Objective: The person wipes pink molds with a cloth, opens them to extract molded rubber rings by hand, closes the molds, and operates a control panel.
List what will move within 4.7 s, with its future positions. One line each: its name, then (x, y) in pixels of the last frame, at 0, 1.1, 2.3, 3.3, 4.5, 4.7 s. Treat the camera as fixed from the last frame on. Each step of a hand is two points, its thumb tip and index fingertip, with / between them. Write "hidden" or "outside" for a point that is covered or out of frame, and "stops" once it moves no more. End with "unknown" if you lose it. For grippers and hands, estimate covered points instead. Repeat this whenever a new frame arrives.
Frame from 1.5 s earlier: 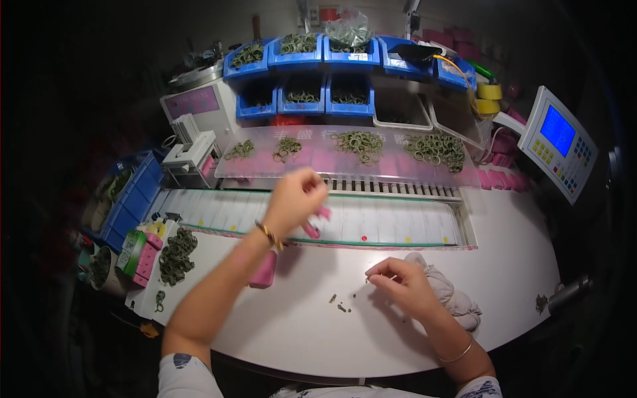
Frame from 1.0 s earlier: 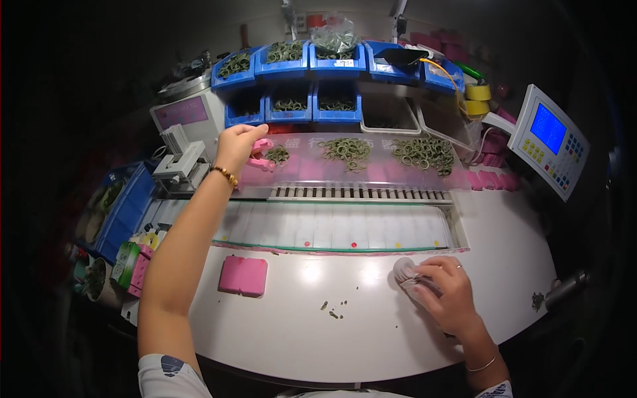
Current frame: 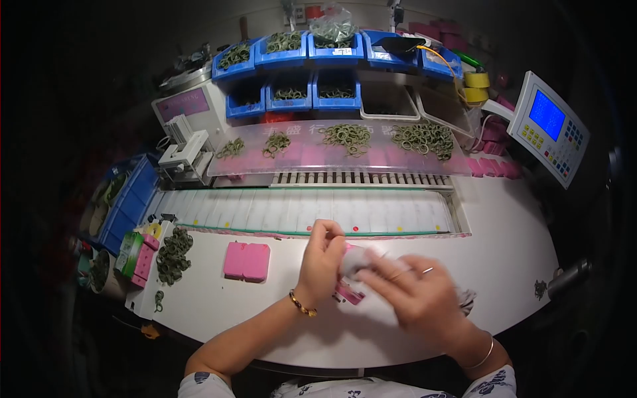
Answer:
tied gray cloth bundle: (393, 282) (443, 290) stops
pink rubber mold: (345, 277) (341, 258) (272, 198) (187, 195) stops
pink rubber mold: (258, 262) (258, 262) (258, 262) (380, 260) (346, 286) (348, 284)
left hand: (345, 236)/(341, 231) (349, 260)/(348, 243) (279, 204)/(264, 190) (379, 282)/(384, 227) (350, 251)/(346, 265) (353, 253)/(346, 266)
right hand: (390, 296)/(369, 277) (355, 285)/(369, 258) (372, 266)/(373, 246) (378, 279)/(384, 244) (359, 286)/(359, 260) (362, 284)/(362, 275)

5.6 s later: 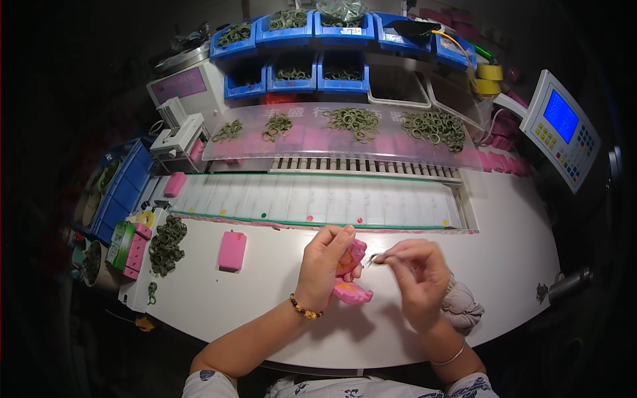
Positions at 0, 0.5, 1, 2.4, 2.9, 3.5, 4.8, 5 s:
tied gray cloth bundle: (456, 298) (456, 298) (456, 298) (456, 298) (440, 279) (416, 289) (458, 297) (458, 297)
pink rubber mold: (349, 272) (357, 295) (358, 294) (272, 150) (261, 160) (367, 273) (357, 255) (364, 269)
green molded ring: (376, 260) (370, 248) (370, 248) (285, 124) hidden hidden hidden hidden
left hand: (341, 226)/(350, 243) (368, 252)/(374, 264) (371, 259)/(375, 262) (279, 127)/(279, 132) (266, 124)/(267, 140) (356, 231)/(357, 228) (358, 254)/(354, 235) (358, 265)/(358, 245)
right hand: (386, 264)/(396, 258) (384, 271)/(384, 266) (380, 268)/(384, 265) (388, 254)/(393, 231) (431, 279)/(436, 251) (405, 287)/(389, 264) (362, 291)/(378, 249) (370, 283)/(382, 259)

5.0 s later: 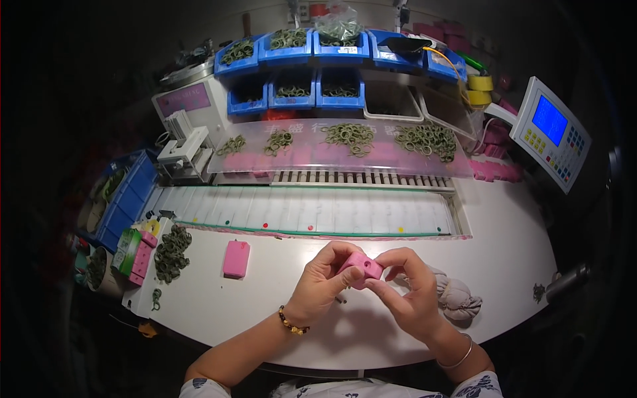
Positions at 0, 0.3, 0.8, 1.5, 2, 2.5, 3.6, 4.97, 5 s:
pink rubber mold: (360, 270) (360, 254) (269, 204) (180, 192) stops
pink rubber mold: hidden hidden hidden hidden hidden hidden (475, 213) (398, 257) (398, 257)
pink rubber mold: hidden hidden hidden hidden hidden hidden (489, 211) (419, 259) (419, 259)
pink rubber mold: hidden hidden hidden hidden hidden hidden (501, 209) (439, 261) (439, 261)
pink rubber mold: hidden hidden hidden hidden hidden hidden (509, 204) (456, 258) (456, 258)
pink rubber mold: hidden hidden hidden hidden hidden hidden (516, 202) (471, 257) (471, 257)
pink rubber mold: hidden hidden hidden hidden hidden hidden (522, 197) (483, 256) (483, 256)
left hand: (356, 268)/(355, 251) (361, 277)/(347, 248) (274, 212)/(265, 203) (390, 220)/(386, 194) (466, 190)/(465, 172) (468, 178)/(466, 168) (479, 219)/(482, 209) (259, 260)/(241, 238) (260, 263)/(244, 240)
right hand: (367, 285)/(377, 263) (373, 256)/(377, 246) (430, 248)/(427, 231) (491, 215)/(498, 209) (505, 186)/(517, 183) (517, 170)/(519, 172) (525, 194)/(526, 191) (482, 250)/(493, 232) (473, 254)/(484, 233)

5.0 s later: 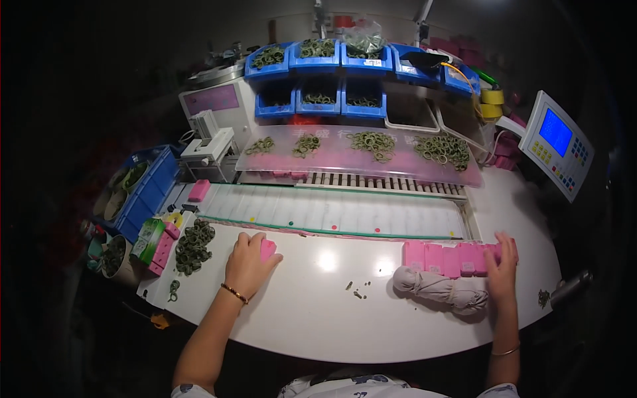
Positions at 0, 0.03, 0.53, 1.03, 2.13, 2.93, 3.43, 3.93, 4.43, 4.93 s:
pink rubber mold: (265, 252) (265, 253) (379, 301) (393, 287) (367, 310) (363, 317) (365, 327) (370, 331) (372, 331) (350, 305)
green molded ring: hidden hidden hidden hidden (365, 302) (397, 275) (376, 283) (382, 290) (382, 290) (361, 283)
left hand: (278, 257)/(262, 235) (280, 259)/(264, 237) (382, 328)/(393, 270) (398, 317)/(384, 285) (364, 277)/(360, 280) (362, 275)/(377, 287) (373, 293)/(380, 297) (379, 299)/(384, 301) (383, 300)/(386, 303) (352, 289)/(353, 282)
right hand: (488, 254)/(499, 237) (479, 256)/(490, 237) (371, 322)/(380, 288) (401, 287)/(396, 270) (377, 308)/(378, 299) (400, 293)/(406, 288) (396, 308)/(394, 303) (391, 308)/(392, 304) (391, 307)/(396, 304) (381, 303)/(380, 295)

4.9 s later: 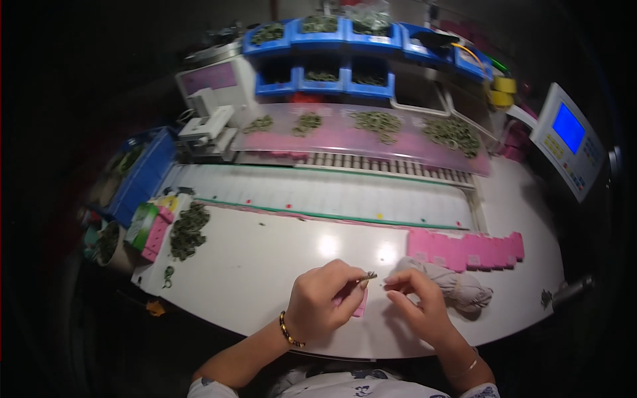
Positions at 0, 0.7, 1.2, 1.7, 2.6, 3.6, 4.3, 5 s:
tied gray cloth bundle: (448, 286) (434, 282) (438, 284) (412, 299) (465, 293) (475, 293) stops
pink rubber mold: (355, 301) (165, 151) (286, 221) (374, 283) (375, 257) (392, 250) (312, 209) (225, 164)
pink rubber mold: (419, 245) (419, 245) (419, 245) (419, 245) (419, 245) (419, 245) (419, 245) (310, 234)
pink rubber mold: (439, 249) (439, 249) (439, 249) (439, 249) (439, 249) (439, 249) (439, 249) (332, 239)
pink rubber mold: (457, 253) (457, 253) (457, 253) (457, 253) (457, 253) (457, 253) (457, 253) (358, 237)
pink rubber mold: (474, 251) (474, 251) (474, 251) (474, 251) (474, 251) (474, 251) (474, 251) (382, 239)
pink rubber mold: (487, 252) (487, 252) (487, 252) (487, 252) (487, 252) (487, 252) (487, 252) (404, 240)
pink rubber mold: (499, 252) (499, 252) (499, 252) (499, 252) (499, 252) (499, 252) (499, 252) (425, 242)
pink rubber mold: (509, 251) (509, 251) (509, 251) (509, 251) (509, 251) (509, 251) (509, 251) (442, 242)
pink rubber mold: (518, 247) (518, 247) (518, 247) (518, 247) (518, 247) (518, 247) (520, 250) (456, 239)
left hand: (358, 282)/(360, 275) (160, 131)/(164, 136) (290, 182)/(292, 192) (362, 246)/(369, 244) (363, 231)/(371, 239) (384, 270)/(378, 246) (290, 188)/(280, 173) (312, 259)/(308, 228)
right hand: (388, 298)/(388, 289) (427, 281)/(428, 278) (431, 290)/(422, 268) (401, 296)/(391, 277) (445, 295)/(441, 273) (404, 259)/(406, 244) (507, 277)/(515, 238) (432, 267)/(443, 224)

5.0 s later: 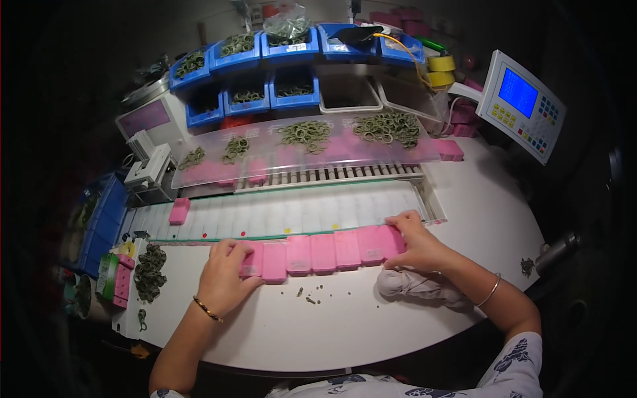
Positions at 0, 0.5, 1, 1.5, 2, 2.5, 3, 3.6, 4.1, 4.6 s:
pink rubber mold: (251, 260) (206, 262) stops
pink rubber mold: (274, 261) (225, 263) stops
pink rubber mold: (299, 254) (246, 265) stops
pink rubber mold: (322, 252) (269, 258) stops
pink rubber mold: (346, 248) (290, 256) stops
pink rubber mold: (370, 245) (318, 253) stops
pink rubber mold: (389, 241) (341, 250) stops
pink rubber mold: (400, 237) (357, 251) (337, 305) (318, 298) (299, 320) (300, 316) (293, 307) (313, 343) (318, 340) (317, 332)
green molded ring: hidden hidden hidden hidden hidden hidden (301, 317) (331, 293) (332, 293) (332, 302)
left hand: (261, 282)/(250, 253) (305, 281)/(309, 262) (348, 326)/(349, 274) (318, 292)/(312, 265) (304, 285)/(298, 301) (302, 281)/(294, 274) (282, 265)/(295, 274) (327, 302)/(335, 303) (330, 304)/(335, 305) (326, 309)/(327, 302)
right hand: (387, 266)/(391, 221) (365, 275)/(365, 228) (334, 332)/(343, 287) (328, 318)/(335, 300) (320, 320)/(316, 299) (320, 315)/(317, 311) (316, 321)/(313, 321) (347, 313)/(339, 312) (345, 313)/(344, 310) (342, 307)/(340, 306)

